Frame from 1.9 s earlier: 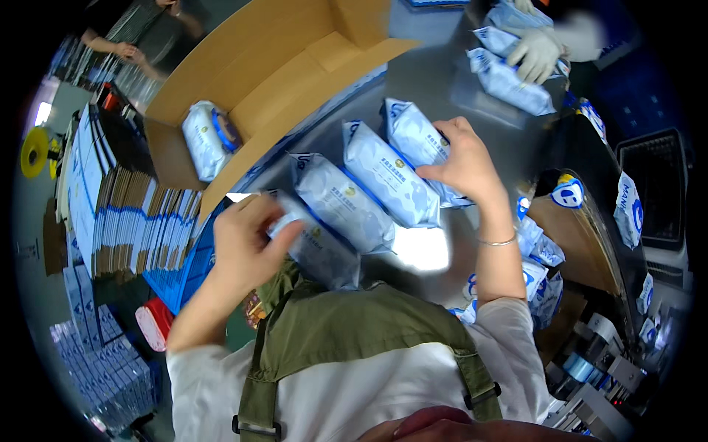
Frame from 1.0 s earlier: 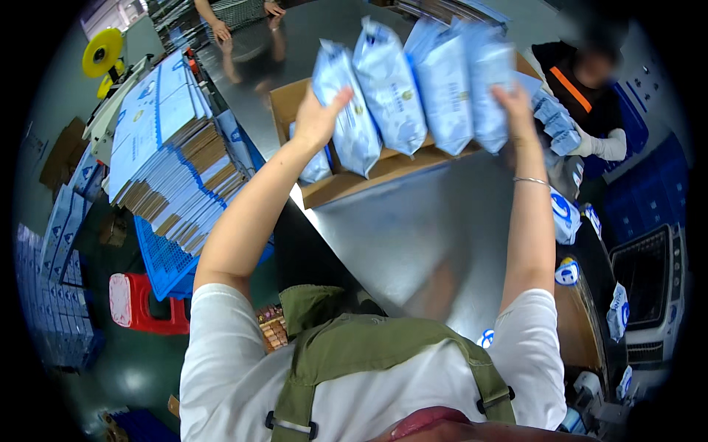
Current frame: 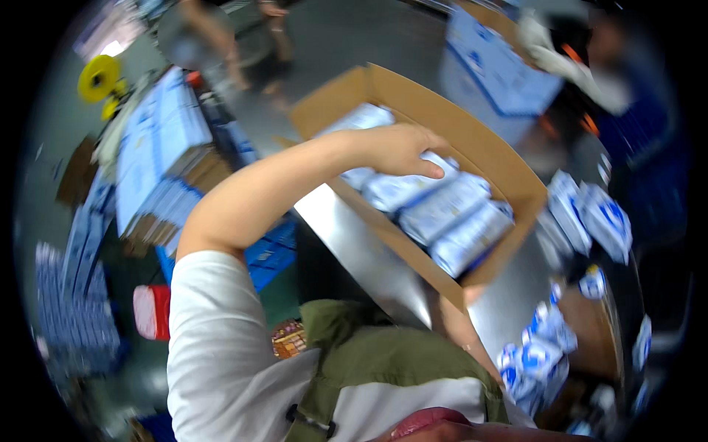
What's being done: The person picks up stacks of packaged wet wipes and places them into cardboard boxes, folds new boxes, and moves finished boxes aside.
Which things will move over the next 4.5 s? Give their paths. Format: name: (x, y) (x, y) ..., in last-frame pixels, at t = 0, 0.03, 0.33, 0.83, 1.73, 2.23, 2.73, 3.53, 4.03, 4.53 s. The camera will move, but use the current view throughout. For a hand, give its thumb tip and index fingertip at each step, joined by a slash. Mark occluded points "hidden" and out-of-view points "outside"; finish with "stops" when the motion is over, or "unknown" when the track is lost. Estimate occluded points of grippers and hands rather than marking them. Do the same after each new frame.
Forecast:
blue printed cardboard box: (426, 177) (425, 170) (306, 86) (236, 35) stops
blue printed cardboard box: (155, 138) (155, 138) (141, 147) (154, 109) (452, 181) (450, 170) (394, 175) (368, 132) (381, 138) (366, 123)
wet wipe pack: hidden hidden hidden (560, 186) (560, 186) (560, 186) (560, 186) (520, 172) (544, 170) (289, 148)
left hand: (423, 164)/(424, 143) (396, 144)/(402, 119) (133, 178)/(116, 193) (89, 169)/(91, 172) (308, 191)/(346, 132) (343, 185)/(337, 172) (366, 236)/(372, 215) (280, 125)/(269, 125) (302, 113)/(289, 115) (275, 96)/(266, 101)
right hand: (443, 257)/(497, 235) (447, 255)/(498, 232) (362, 168)/(386, 126) (365, 194)/(371, 170) (480, 238)/(488, 232) (520, 278)/(544, 218) (441, 216)/(434, 203) (527, 188)/(525, 159) (522, 195)/(523, 170) (430, 207)/(424, 173)

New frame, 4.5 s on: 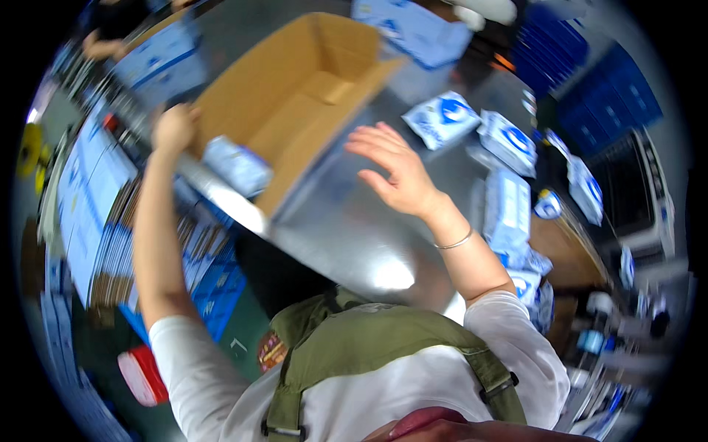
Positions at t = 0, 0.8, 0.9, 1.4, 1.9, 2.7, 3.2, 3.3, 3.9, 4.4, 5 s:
blue printed cardboard box: (288, 116) (265, 111) (265, 111) (265, 111) (265, 111) (265, 111) (265, 111) (265, 111) (276, 103) (309, 165) (161, 63)
wet wipe pack: (441, 119) (434, 123) (415, 131) (273, 273) (328, 260) (339, 251) (347, 247) (357, 239) (225, 117) stops
wet wipe pack: (507, 141) (507, 141) (507, 141) (401, 193) (378, 215) (378, 215) (381, 220) (398, 211) (256, 101) stops
wet wipe pack: (584, 188) (500, 117) (493, 122) (398, 151) (398, 184) (398, 184) (403, 187) (424, 176) (277, 82) stops
wet wipe pack: (507, 210) (507, 210) (507, 210) (507, 210) (507, 210) (448, 166) (421, 162) (444, 152) (306, 67) (306, 67) hidden
left hand: (195, 110)/(187, 118) (418, 154)/(420, 112) (396, 166)/(397, 121) (253, 307)/(249, 254) (310, 237)/(319, 220) (346, 262)/(330, 256) (363, 248)/(349, 235) (373, 244)/(349, 216) (279, 141)/(261, 134) (227, 183)/(239, 159) (83, 251)/(78, 273)
right hand: (368, 174)/(353, 142) (508, 149)/(511, 114) (493, 166)/(501, 123) (415, 198)/(413, 143) (460, 235)/(458, 182) (450, 177)/(466, 153) (431, 168)/(419, 154) (457, 158)/(444, 141) (333, 76)/(333, 61) (415, 271)/(429, 239) (302, 164)/(290, 135)

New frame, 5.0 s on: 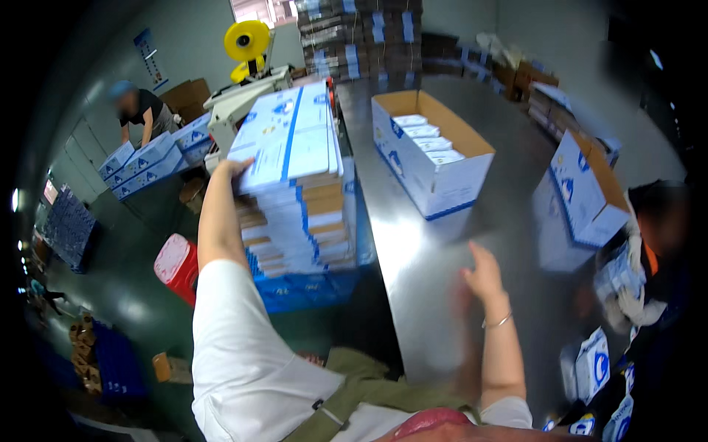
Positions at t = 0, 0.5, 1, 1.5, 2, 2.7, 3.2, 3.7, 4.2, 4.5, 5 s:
blue printed cardboard box: (285, 133) (287, 131) (303, 103) (488, 241) (539, 291) (544, 293) (561, 287) (489, 296) (481, 271) (479, 266) (490, 266)
wet wipe pack: hidden hidden hidden hidden hidden hidden hidden hidden (630, 382) (639, 358) (600, 357)
left hand: (251, 159)/(230, 164) (263, 153)/(232, 162) (245, 120)/(238, 131) (407, 343)/(417, 328) (485, 219)/(500, 178) (474, 201)/(463, 176) (501, 291)/(518, 272) (438, 220)/(432, 204) (430, 210)/(417, 204) (426, 207)/(412, 201) (442, 211)/(426, 202)
right hand: (461, 274)/(470, 246) (441, 306)/(446, 291) (460, 277)/(461, 269) (620, 276)/(602, 278) (534, 329)/(540, 336) (537, 338)/(568, 310) (498, 372)/(508, 354) (487, 356)/(485, 343) (609, 402)/(638, 375) (621, 374)/(645, 356) (572, 381)/(601, 352)

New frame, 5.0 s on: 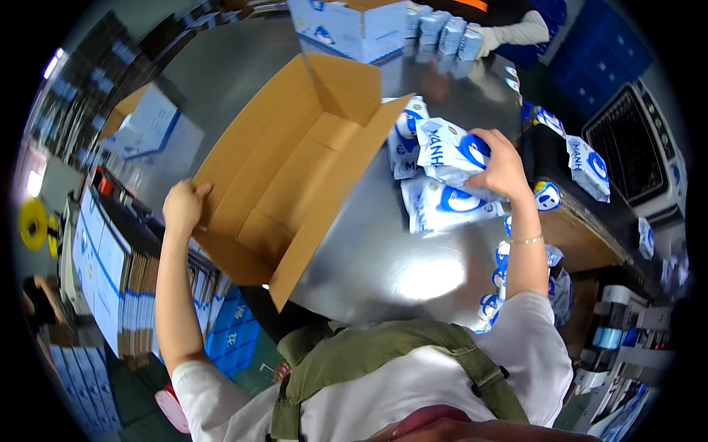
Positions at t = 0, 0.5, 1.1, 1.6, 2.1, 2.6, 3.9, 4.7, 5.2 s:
blue printed cardboard box: (293, 171) (312, 164) (240, 159) (240, 159) (240, 159) (240, 159) (253, 146) (191, 142) (169, 135)
wet wipe pack: (456, 152) (239, 242) (208, 219) stops
wet wipe pack: (451, 204) (451, 204) (436, 260) (417, 259) (407, 256) (407, 256) (407, 256) (407, 256) hidden
wet wipe pack: (407, 135) (407, 135) (407, 135) (407, 135) (382, 141) (328, 213) (208, 180) (208, 180) hidden
wet wipe pack: (589, 168) (589, 168) (589, 168) (589, 168) (472, 177) (469, 171) (244, 133) (244, 133) hidden
wet wipe pack: (645, 238) (645, 238) (645, 238) (548, 135) (483, 133) (488, 143) (285, 93) (285, 93) hidden
left hand: (207, 187)/(194, 195) (209, 175)/(204, 177) (390, 277)/(399, 215) (405, 264)/(412, 218) (393, 158)/(377, 112) (331, 249)/(297, 197) (275, 189)/(248, 184) (103, 280)/(95, 294) (78, 310)/(85, 321)
right hand: (472, 179)/(474, 131) (287, 227)/(274, 210) (424, 263)/(416, 235) (563, 162)/(564, 122) (512, 164)/(496, 131) (475, 163)/(476, 131) (301, 88)/(306, 82) (236, 211)/(228, 172) (297, 241)/(289, 222)

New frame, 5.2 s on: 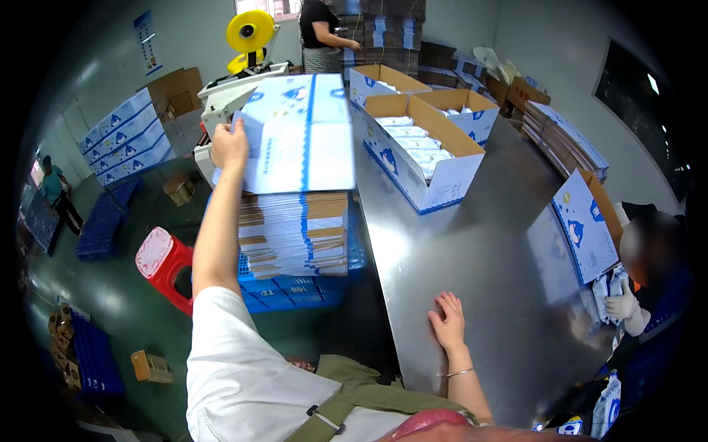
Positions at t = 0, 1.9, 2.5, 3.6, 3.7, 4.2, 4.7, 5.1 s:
blue printed cardboard box: (293, 133) (550, 328) (484, 298) (462, 260) (465, 261) (468, 267) (487, 284) (511, 285)
wet wipe pack: hidden hidden (617, 404) (617, 404) (617, 404) (617, 404) (546, 366) (623, 337)
left hand: (239, 122)/(230, 134) (482, 345)/(492, 330) (432, 212)/(429, 205) (404, 195)/(397, 189) (403, 195)/(397, 190) (413, 201)/(404, 195) (437, 205)/(433, 203) (453, 214)/(452, 212)
right hand: (432, 312)/(441, 296) (481, 388)/(490, 377) (491, 361)/(493, 346) (518, 370)/(524, 364) (518, 370)/(524, 364) (547, 372)/(559, 355) (540, 386)/(562, 366) (618, 360)/(630, 340)

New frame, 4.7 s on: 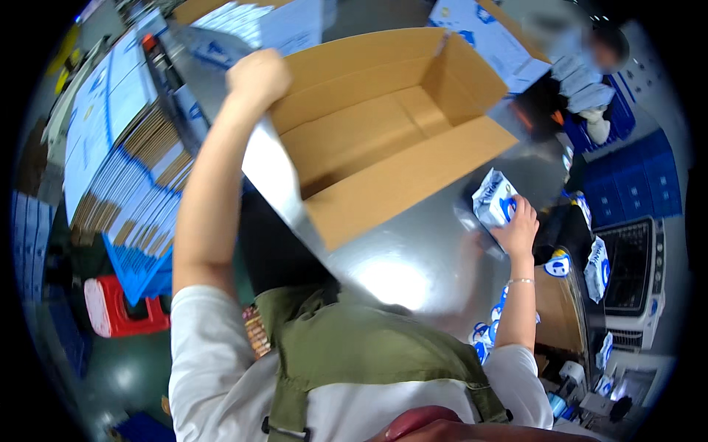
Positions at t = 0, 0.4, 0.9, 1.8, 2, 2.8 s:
blue printed cardboard box: (382, 133) (413, 123) (392, 112) (345, 106) stops
wet wipe pack: (498, 204) (592, 161) (299, 125) stops
wet wipe pack: (596, 269) (596, 269) (596, 269) (596, 269) (596, 269) (458, 257)
wet wipe pack: hidden hidden (602, 317) (576, 206) (558, 189) (469, 211)
left hand: (270, 72)/(268, 74) (291, 72)/(292, 71) (272, 59)/(270, 60) (421, 247)/(441, 231) (369, 252)/(376, 230) (424, 291)/(431, 240)
right hand: (501, 225)/(516, 198) (590, 189)/(596, 164) (447, 204)/(461, 172) (550, 222)/(578, 200) (563, 214)/(576, 179) (469, 260)/(485, 206)

